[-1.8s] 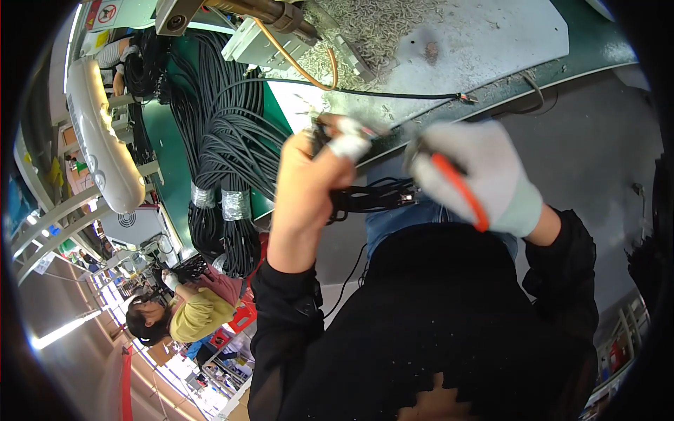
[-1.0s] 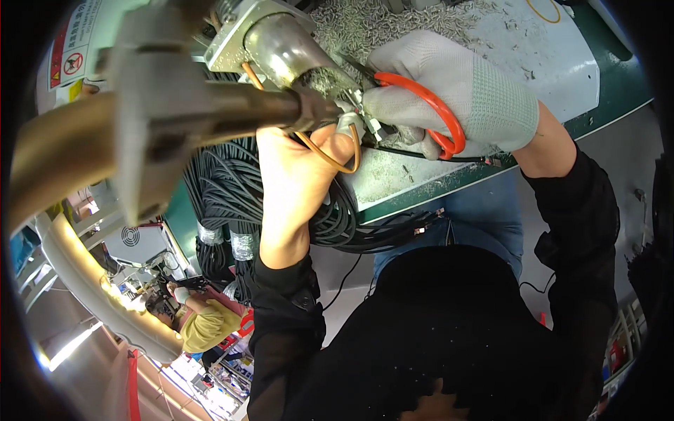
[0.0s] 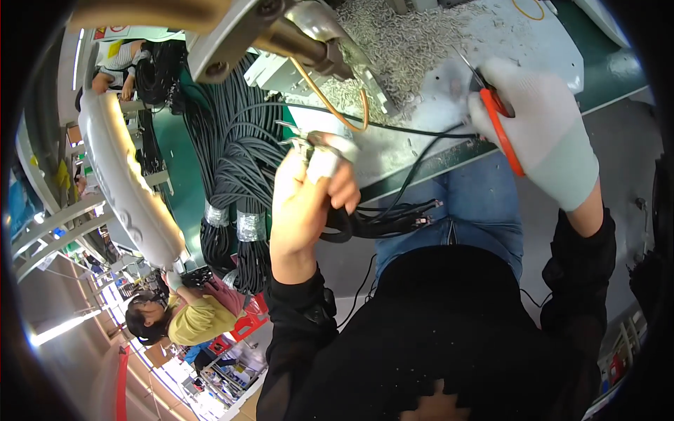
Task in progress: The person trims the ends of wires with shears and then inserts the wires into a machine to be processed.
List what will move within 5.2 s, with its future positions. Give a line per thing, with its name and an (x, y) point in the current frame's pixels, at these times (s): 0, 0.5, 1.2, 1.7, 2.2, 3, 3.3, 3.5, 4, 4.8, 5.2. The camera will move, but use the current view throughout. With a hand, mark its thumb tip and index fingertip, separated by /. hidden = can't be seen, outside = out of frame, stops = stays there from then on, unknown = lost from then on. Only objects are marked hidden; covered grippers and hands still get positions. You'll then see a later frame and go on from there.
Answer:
orange-handled shears: (493, 114) (474, 233) (472, 235) (443, 236) (461, 220) (406, 71) (406, 74) (407, 73) (452, 84) (484, 194) (459, 212)
bunch of black cables with metal plugs: (305, 151) (382, 197) (394, 203) (354, 216) (298, 175) (323, 108) (327, 110) (327, 109) (285, 115) (390, 210) (384, 199)
left hand: (328, 153)/(337, 144) (404, 221)/(409, 199) (434, 192)/(416, 179) (391, 206)/(371, 190) (344, 171)/(335, 167) (357, 92)/(337, 94) (358, 101)/(341, 98) (355, 97)/(343, 98) (317, 116)/(330, 116) (426, 194)/(411, 179) (422, 189)/(402, 172)
right hand: (459, 114)/(473, 102) (460, 204)/(469, 187) (472, 213)/(474, 198) (419, 239)/(428, 228) (438, 211)/(446, 202) (373, 83)/(397, 99) (378, 90)/(390, 99) (376, 92)/(381, 98) (428, 98)/(445, 99) (468, 190)/(468, 167) (462, 194)/(464, 166)

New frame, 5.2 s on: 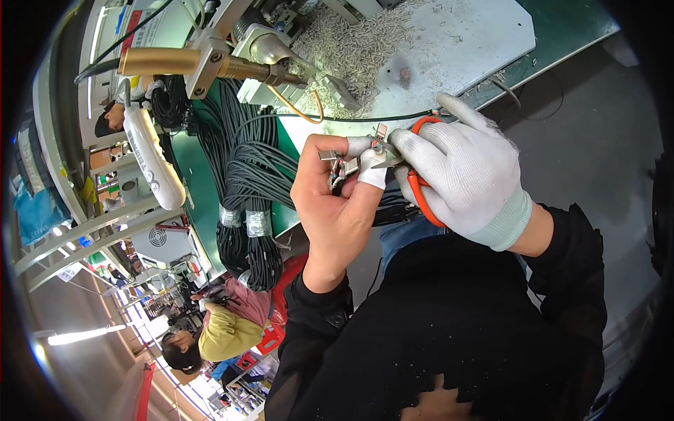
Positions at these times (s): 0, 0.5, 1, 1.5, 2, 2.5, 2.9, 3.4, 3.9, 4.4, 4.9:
orange-handled shears: (414, 177) (415, 197) (404, 190) (422, 172) (366, 74) (393, 148) (391, 199) (407, 73) (361, 69) stops
bunch of black cables with metal plugs: (342, 172) (348, 201) (333, 173) (307, 158) (300, 111) (299, 156) (318, 186) (286, 125) (303, 113) (301, 116) (299, 108)
left hand: (376, 161)/(354, 148) (370, 173)/(351, 159) (368, 165)/(353, 156) (341, 157)/(337, 151) (318, 104)/(320, 105) (329, 149)/(326, 148) (358, 175)/(348, 174) (307, 120)/(310, 124) (325, 101)/(320, 106) (329, 106)/(324, 95) (326, 103)/(326, 104)
right hand: (418, 163)/(407, 133) (394, 198)/(406, 193) (399, 169)/(396, 157) (397, 165)/(406, 158) (335, 76)/(356, 87) (388, 131)/(384, 111) (395, 187)/(387, 167) (376, 75)/(389, 87) (334, 81)/(358, 92) (353, 86)/(350, 90) (341, 90)/(357, 98)

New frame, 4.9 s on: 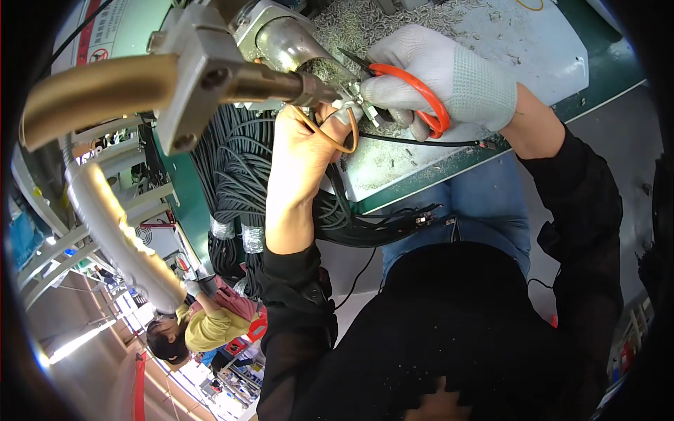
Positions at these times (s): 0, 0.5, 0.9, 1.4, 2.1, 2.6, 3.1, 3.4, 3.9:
orange-handled shears: (403, 78) (470, 241) (470, 253) (477, 244) (454, 233) (450, 251) (445, 237) (463, 123) (404, 75)
bunch of black cables with metal plugs: (313, 116) (332, 199) (350, 219) (318, 197) (350, 228) (355, 220) (363, 206) (316, 137) (316, 115)
left hand: (347, 113)/(346, 112) (367, 210)/(370, 204) (389, 236)/(390, 227) (374, 212)/(383, 197) (394, 223)/(375, 210) (394, 208)/(373, 205) (392, 194)/(382, 186) (335, 133)/(335, 129) (349, 106)/(342, 108)
right hand: (372, 101)/(388, 110) (447, 260)/(463, 258) (449, 277)/(477, 275) (463, 236)/(473, 224) (440, 209)/(444, 191) (426, 262)/(423, 243) (427, 229)/(436, 221) (425, 131)/(437, 144) (362, 96)/(386, 107)

